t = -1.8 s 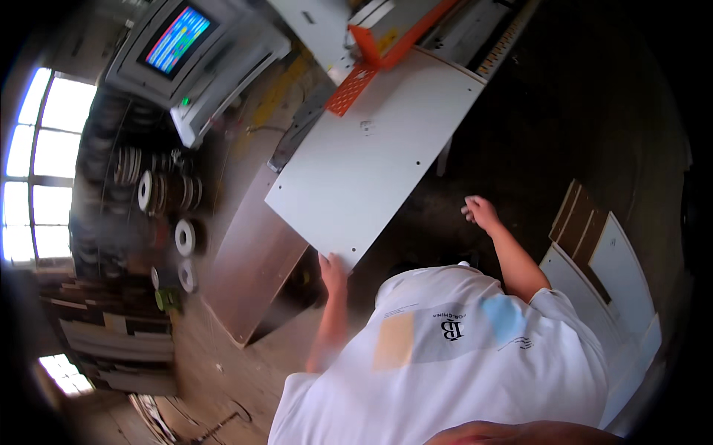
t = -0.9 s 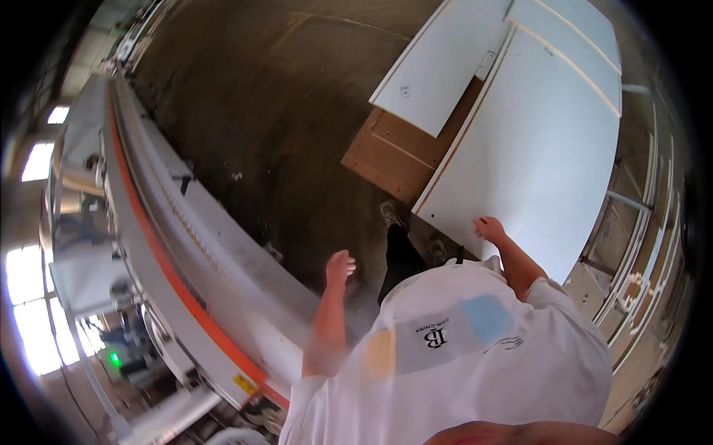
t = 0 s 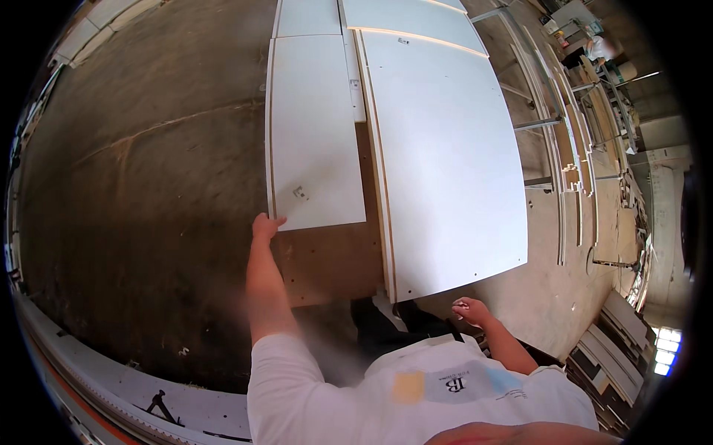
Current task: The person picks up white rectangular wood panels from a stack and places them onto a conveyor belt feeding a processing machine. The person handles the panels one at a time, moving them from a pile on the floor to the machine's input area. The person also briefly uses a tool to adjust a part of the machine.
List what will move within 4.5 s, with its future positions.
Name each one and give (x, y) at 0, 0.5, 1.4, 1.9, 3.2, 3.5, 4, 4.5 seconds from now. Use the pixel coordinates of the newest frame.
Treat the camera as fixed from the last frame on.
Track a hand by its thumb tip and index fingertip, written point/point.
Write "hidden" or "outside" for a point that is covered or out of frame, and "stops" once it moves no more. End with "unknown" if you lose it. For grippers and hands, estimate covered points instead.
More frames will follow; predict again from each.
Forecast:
narrower white wood panel: (314, 128) (324, 154) (396, 288) (410, 354) (432, 399) (426, 401) (420, 423) (322, 298)
left hand: (285, 218)/(274, 218) (314, 267)/(298, 269) (418, 371)/(412, 374) (443, 375)/(434, 368) (480, 394)/(473, 402) (475, 399)/(469, 408) (447, 414)/(440, 424) (415, 418)/(407, 421)
right hand: (454, 308)/(454, 307) (438, 283)/(438, 279) (386, 255)/(385, 251) (451, 325)/(439, 325) (491, 322)/(483, 312) (480, 330)/(473, 318) (450, 355)/(438, 335) (429, 327)/(423, 315)

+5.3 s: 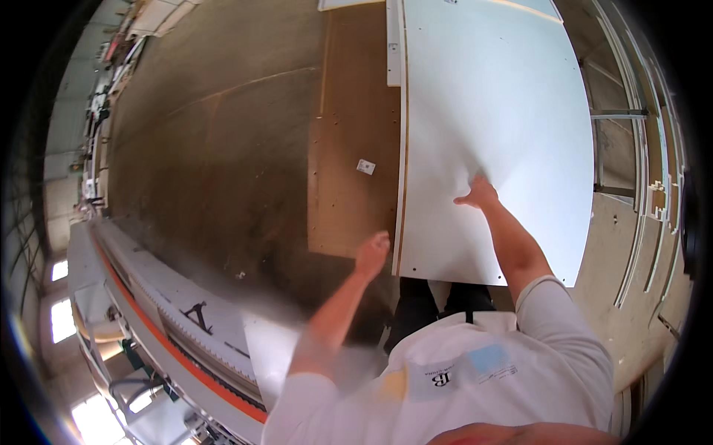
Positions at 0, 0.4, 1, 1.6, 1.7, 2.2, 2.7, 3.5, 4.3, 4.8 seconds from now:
long thin white wood strip: (393, 33) (393, 33) (391, 35) (381, 59) (379, 70) (379, 159) (563, 196) (668, 258) hidden (673, 150)
left hand: (386, 240)/(385, 234) (386, 99)/(383, 89) (399, 88)/(389, 77) (383, 140)/(372, 123) (373, 178)/(362, 159) (379, 266)/(370, 252) (512, 283)/(502, 263) (531, 270)/(532, 264) (588, 291)/(581, 287) (610, 278)/(601, 277)
right hand: (459, 202)/(476, 183) (461, 210)/(481, 191) (460, 215)/(480, 198) (460, 213)/(480, 196) (460, 214)/(480, 196) (450, 214)/(461, 206) (513, 323)/(530, 287) (618, 318)/(624, 313) (660, 203)/(663, 201) (653, 201)/(657, 194)

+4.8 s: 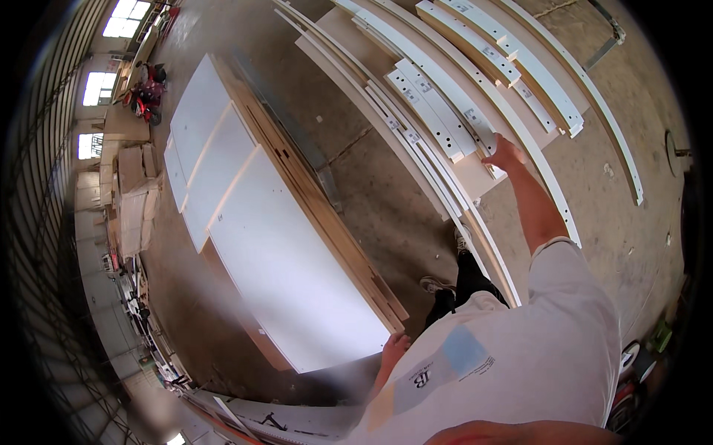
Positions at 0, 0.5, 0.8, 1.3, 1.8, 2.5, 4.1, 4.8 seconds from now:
long thin white wood strip: (438, 76) (435, 75) (425, 66) (424, 108) (424, 108) hidden hidden hidden
left hand: (407, 336)/(406, 333) (410, 333)/(407, 329) (417, 338)/(414, 331) (421, 347)/(420, 342) (411, 391)/(415, 390) (370, 411)/(375, 408) (252, 372)/(253, 373) (188, 302)/(189, 301)
right hand: (488, 160)/(496, 134) (493, 158)/(497, 140) (488, 155)/(494, 131) (466, 225)/(468, 216) (410, 331)/(416, 323) (359, 342)/(363, 337) (226, 338)/(231, 334) (228, 302)/(230, 301)

